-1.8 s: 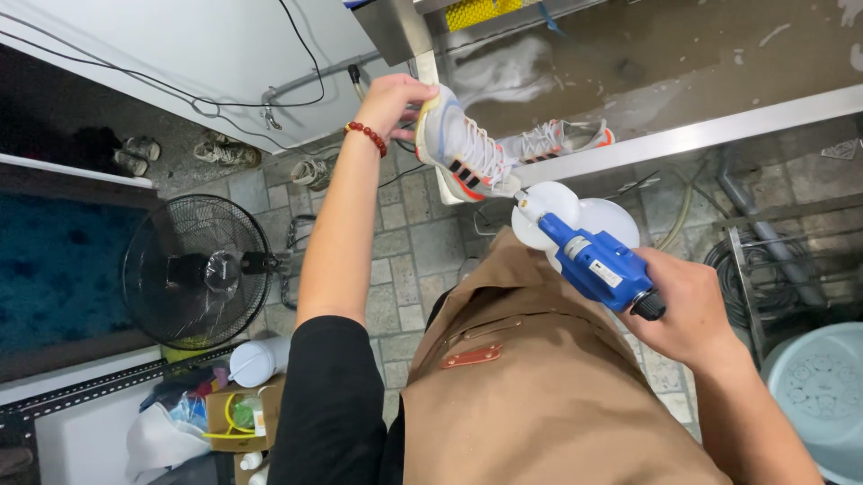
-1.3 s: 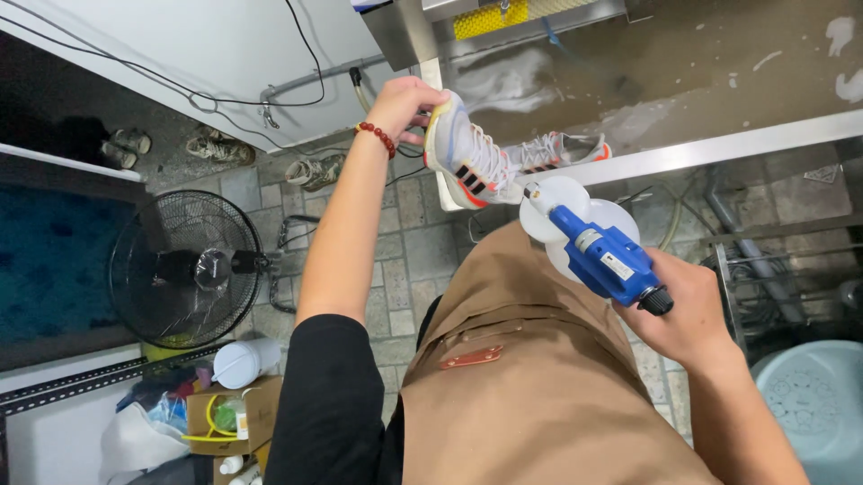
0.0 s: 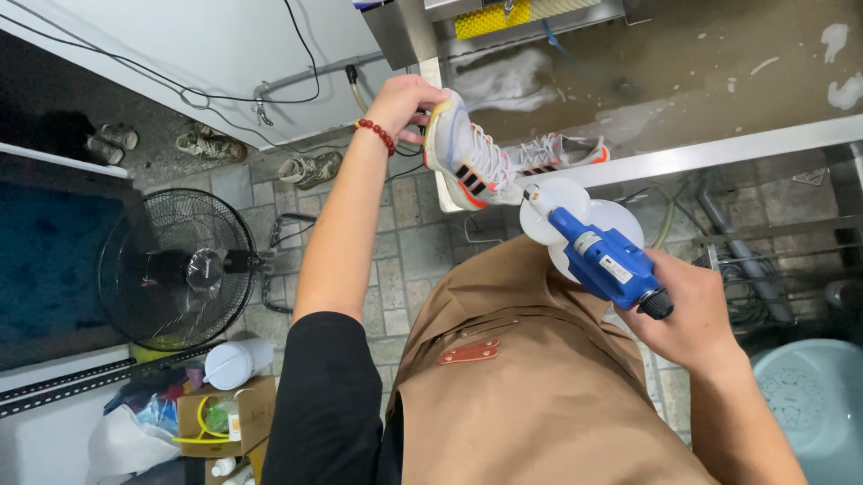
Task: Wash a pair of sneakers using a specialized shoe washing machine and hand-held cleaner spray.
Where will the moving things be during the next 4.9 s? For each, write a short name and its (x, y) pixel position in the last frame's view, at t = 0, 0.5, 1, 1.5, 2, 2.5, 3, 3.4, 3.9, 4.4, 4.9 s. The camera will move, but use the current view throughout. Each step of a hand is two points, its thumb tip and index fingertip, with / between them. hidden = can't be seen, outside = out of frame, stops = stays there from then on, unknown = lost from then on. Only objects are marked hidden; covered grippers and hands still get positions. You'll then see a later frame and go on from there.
blue spray gun with white bottle: (600, 252) (611, 256) (600, 257) (596, 249) (587, 250) (583, 243) (574, 245) (580, 249) (588, 245) (585, 240) (580, 236)
right hand: (619, 300)/(627, 263) (630, 305)/(638, 266) (626, 303)/(633, 259) (619, 296)/(629, 258) (610, 296)/(620, 257) (607, 290)/(617, 252) (598, 289)/(607, 257) (600, 293)/(609, 257) (606, 290)/(617, 256) (604, 285)/(613, 247) (601, 282)/(612, 252)

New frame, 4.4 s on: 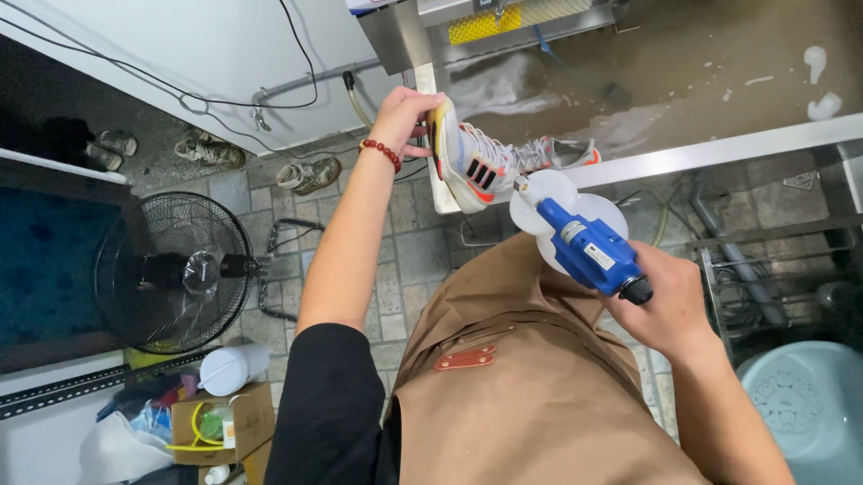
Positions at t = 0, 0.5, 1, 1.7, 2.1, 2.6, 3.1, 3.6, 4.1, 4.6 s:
blue spray gun with white bottle: (583, 242) (577, 239) (571, 240) (563, 253) (573, 238) (580, 245) (589, 261) (593, 260) (579, 261) (584, 254)
left hand: (440, 97)/(426, 102) (442, 100)/(428, 104) (442, 100)/(428, 105) (437, 94)/(425, 101) (433, 92)/(429, 100) (431, 91)/(438, 88) (442, 87)/(445, 94) (442, 94)/(445, 99) stops
right hand: (602, 287)/(610, 250) (598, 284)/(609, 254) (595, 286)/(601, 253) (587, 294)/(591, 263) (592, 285)/(602, 249) (610, 286)/(615, 247) (622, 308)/(628, 261) (624, 304)/(629, 260) (603, 295)/(615, 260) (613, 292)/(619, 256)

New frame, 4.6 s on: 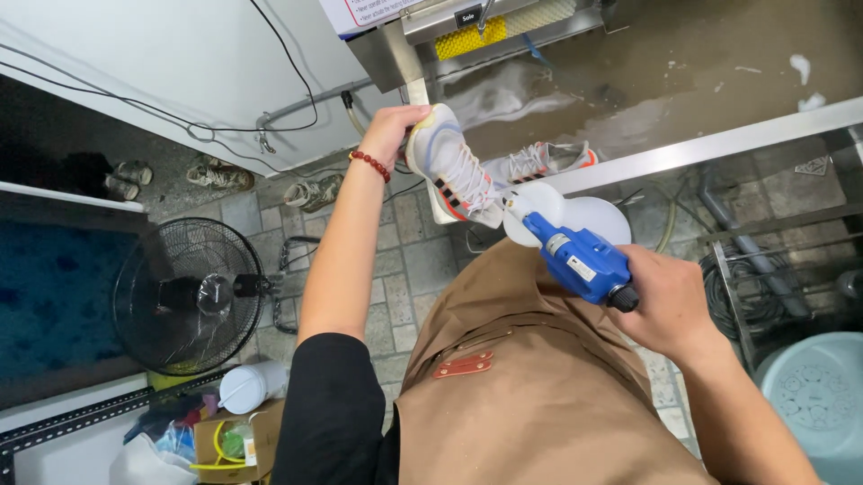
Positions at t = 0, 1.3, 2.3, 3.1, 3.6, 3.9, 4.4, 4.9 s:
blue spray gun with white bottle: (573, 255) (565, 254) (563, 249) (543, 254) (544, 247) (540, 249) (541, 248) (584, 267)
left hand: (423, 111)/(432, 111) (423, 97)/(429, 112) (423, 109)/(428, 117) (419, 106)/(424, 116) (419, 106)/(417, 114) (411, 107)/(406, 103) (397, 105)/(402, 114) (436, 193)/(421, 152)
right hand: (605, 291)/(607, 254) (600, 293)/(599, 254) (591, 290)/(596, 252) (576, 292)/(574, 256) (576, 289)/(576, 251) (580, 286)/(575, 253) (573, 287)/(574, 253) (601, 316)/(607, 294)

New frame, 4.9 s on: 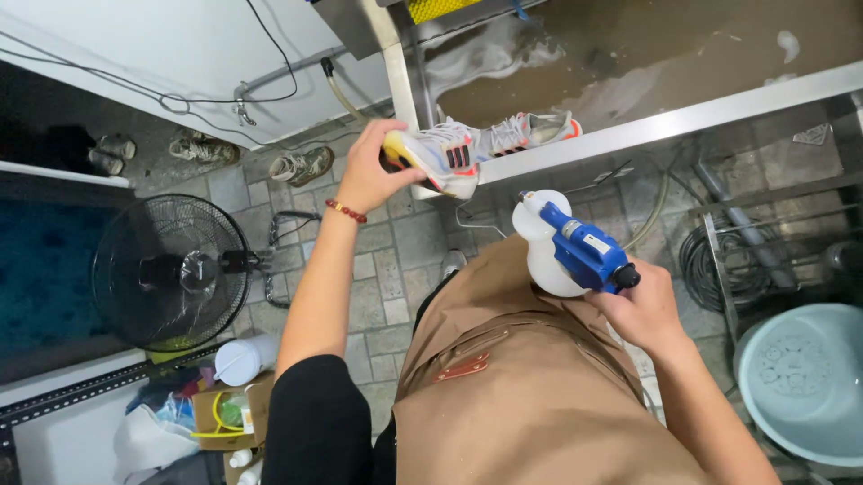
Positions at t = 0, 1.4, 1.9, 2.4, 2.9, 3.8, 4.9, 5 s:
blue spray gun with white bottle: (576, 247) (499, 282) (511, 311) (535, 316) (530, 306) (530, 298) (526, 296) (523, 295)
left hand: (421, 172)/(405, 128) (438, 213)/(422, 196) (442, 206)/(423, 192) stops
right hand: (591, 296)/(598, 274) (507, 327)/(517, 304) (519, 358)/(532, 330) (544, 364)/(556, 333) (543, 351)/(552, 312) (540, 343)/(547, 308) stops

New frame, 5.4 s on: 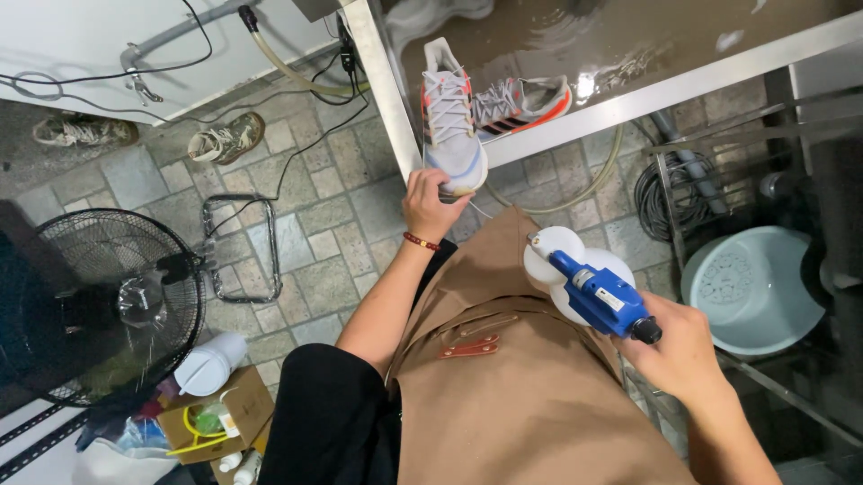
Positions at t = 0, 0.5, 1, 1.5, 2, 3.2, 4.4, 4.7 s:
grey sneaker with black stripes and orange heel: (452, 119) (450, 120) (450, 119) (452, 115) (450, 114) (461, 119) (476, 125) (475, 126)
left hand: (468, 193)/(445, 179) (469, 193)/(445, 181) (468, 196)/(450, 187) (467, 199)/(457, 190) (466, 199)/(455, 195) (458, 202)/(451, 189) (456, 203)/(445, 192) (456, 203)/(444, 191)

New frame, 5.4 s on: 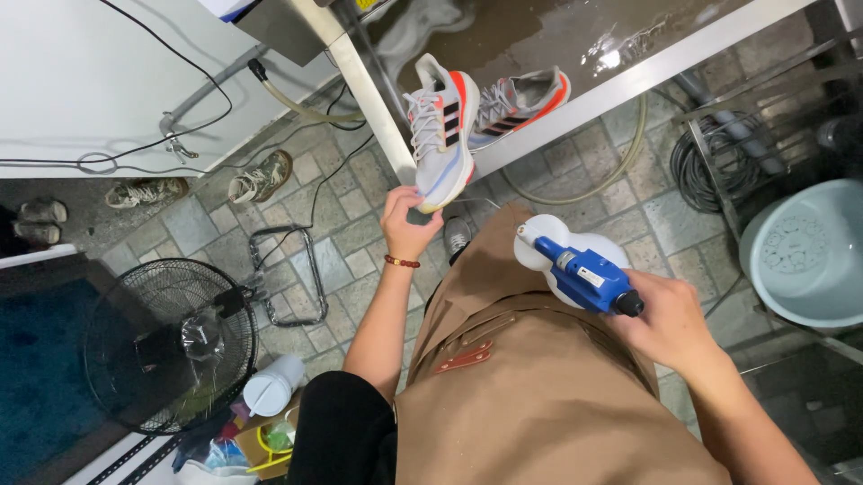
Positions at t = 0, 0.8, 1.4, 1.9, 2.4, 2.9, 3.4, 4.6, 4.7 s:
blue spray gun with white bottle: (578, 269) (576, 258) (579, 248) (575, 258) (579, 271) (582, 274) (585, 274) (615, 246) (602, 250)
left hand: (437, 209)/(419, 201) (434, 211)/(417, 203) (437, 212)/(420, 205) (441, 211)/(425, 201) (443, 208)/(428, 199) (445, 210)/(432, 199) (446, 208)/(432, 199) (457, 208)/(414, 175) (459, 211)/(400, 180)
right hand: (611, 315)/(610, 279) (606, 303)/(609, 273) (619, 296)/(614, 261) (610, 305)/(606, 269) (614, 313)/(610, 276) (614, 316)/(613, 280) (620, 318)/(614, 281) (608, 290)/(616, 267) (594, 293)/(605, 274)

